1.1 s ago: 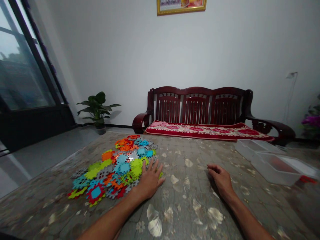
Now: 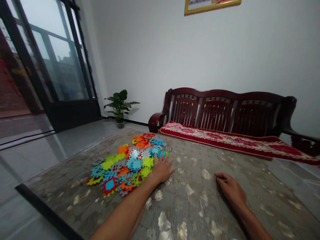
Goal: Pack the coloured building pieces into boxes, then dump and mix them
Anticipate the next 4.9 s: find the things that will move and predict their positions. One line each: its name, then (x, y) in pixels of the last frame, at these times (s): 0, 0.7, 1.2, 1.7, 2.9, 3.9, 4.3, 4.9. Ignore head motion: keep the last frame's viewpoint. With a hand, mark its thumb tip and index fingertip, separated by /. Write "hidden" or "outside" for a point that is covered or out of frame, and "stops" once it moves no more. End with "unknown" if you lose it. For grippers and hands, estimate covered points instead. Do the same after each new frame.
small bunch of coloured building pieces: (146, 164) (147, 163) (147, 163) (147, 163) (147, 163) (152, 160) (165, 164) (181, 173)
left hand: (175, 168)/(172, 159) (184, 179)/(183, 171) (188, 182)/(190, 175) (188, 180)/(190, 175) (189, 178)/(191, 175) (159, 150)/(155, 145) (173, 158)/(170, 150) (176, 164)/(174, 155)
right hand: (219, 178)/(216, 176) (219, 176)/(216, 174) (211, 176)/(209, 171) (211, 175)/(209, 172) (212, 175)/(210, 172) stops

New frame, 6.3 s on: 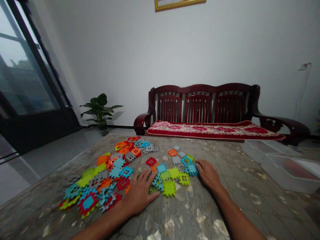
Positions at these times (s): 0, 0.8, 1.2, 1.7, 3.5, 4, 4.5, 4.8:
small bunch of coloured building pieces: (175, 172) (187, 176) (188, 176) (187, 176) (185, 177) stops
left hand: (157, 193)/(157, 173) (169, 151)/(168, 146) (157, 149)/(153, 146) (168, 152)/(166, 150) (150, 142)/(146, 139) (153, 147)/(150, 145) (156, 151)/(155, 151) (165, 155)/(165, 157)

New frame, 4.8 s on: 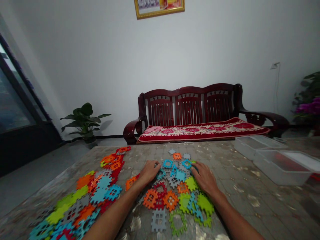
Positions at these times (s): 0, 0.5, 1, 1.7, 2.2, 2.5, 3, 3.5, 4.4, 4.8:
small bunch of coloured building pieces: (179, 188) (180, 187) (181, 188) (184, 191) (184, 193) (178, 197) (178, 197) (181, 198) (182, 189) (183, 185)
grey lattice piece: (159, 220) (159, 220) (159, 220) (159, 220) (159, 220) (159, 220) (159, 220) (159, 220) (164, 226) (167, 223)
orange lattice piece: (177, 157) (177, 157) (180, 155) (190, 188) stops
left hand: (158, 164)/(158, 166) (173, 152)/(170, 149) (182, 161)/(178, 155) (187, 155)/(187, 155) (186, 164)/(186, 155) (180, 172)/(180, 163) (148, 171)/(145, 170) (163, 161)/(162, 156) (168, 199)/(171, 186) (173, 198)/(165, 173)
right hand: (193, 168)/(191, 166) (194, 167)/(191, 167) (192, 168)/(190, 167) (194, 167)/(191, 165) (194, 167)/(191, 169) (195, 166)/(192, 169) (193, 167)/(192, 166) (194, 167)/(193, 169) (195, 167)/(193, 167) (200, 166)/(197, 164)

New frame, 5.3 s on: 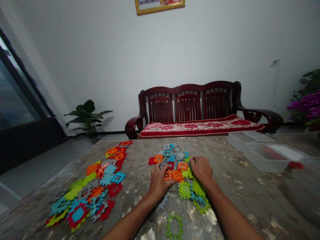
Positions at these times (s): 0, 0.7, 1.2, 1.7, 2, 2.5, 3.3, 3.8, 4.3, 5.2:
small bunch of coloured building pieces: (178, 169) (179, 165) (177, 166) (177, 166) (177, 166) (175, 166) (175, 165) stops
green square frame piece: (174, 226) (174, 226) (175, 221) (169, 194) (163, 186) (158, 166) hidden hidden hidden hidden
left hand: (171, 181)/(169, 166) (175, 164)/(181, 155) (181, 235)/(180, 189) (173, 203)/(173, 188) (166, 191)/(164, 183) (173, 188)/(170, 175) (172, 183)/(168, 173) (188, 182)/(186, 173) (187, 179)/(188, 172) (192, 184)/(191, 170)
right hand: (191, 159)/(192, 161) (182, 158)/(179, 156) (192, 157)/(190, 154) (192, 160)/(188, 157) stops

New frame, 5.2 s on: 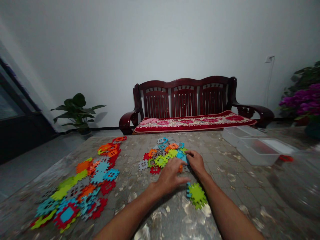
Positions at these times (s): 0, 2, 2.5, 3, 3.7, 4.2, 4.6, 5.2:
bunch of coloured building pieces: (80, 189) hidden (113, 180) (130, 172) (138, 173) (141, 170) (138, 166) (140, 161)

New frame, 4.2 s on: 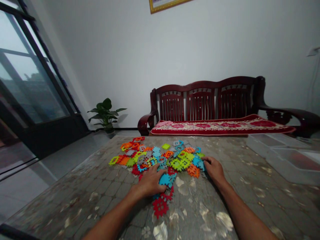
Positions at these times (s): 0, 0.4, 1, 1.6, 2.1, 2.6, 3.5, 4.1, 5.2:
bunch of coloured building pieces: (159, 170) (156, 166) (158, 162) (157, 163) (158, 163) (161, 161) (157, 159) stops
left hand: (165, 191)/(167, 173) (160, 174)/(163, 163) (166, 156)/(165, 143) (153, 187)/(168, 175) (157, 178)/(164, 168) (165, 161)/(168, 153) (157, 182)/(162, 178) (157, 181)/(161, 178) (155, 217)/(164, 202)
right hand: (205, 162)/(200, 159) (205, 161)/(200, 159) (205, 162)/(200, 159) (205, 162)/(200, 159) (205, 162)/(200, 159) (205, 162)/(200, 159) (180, 182)/(179, 182) (177, 191)/(178, 191) (204, 159)/(198, 154)

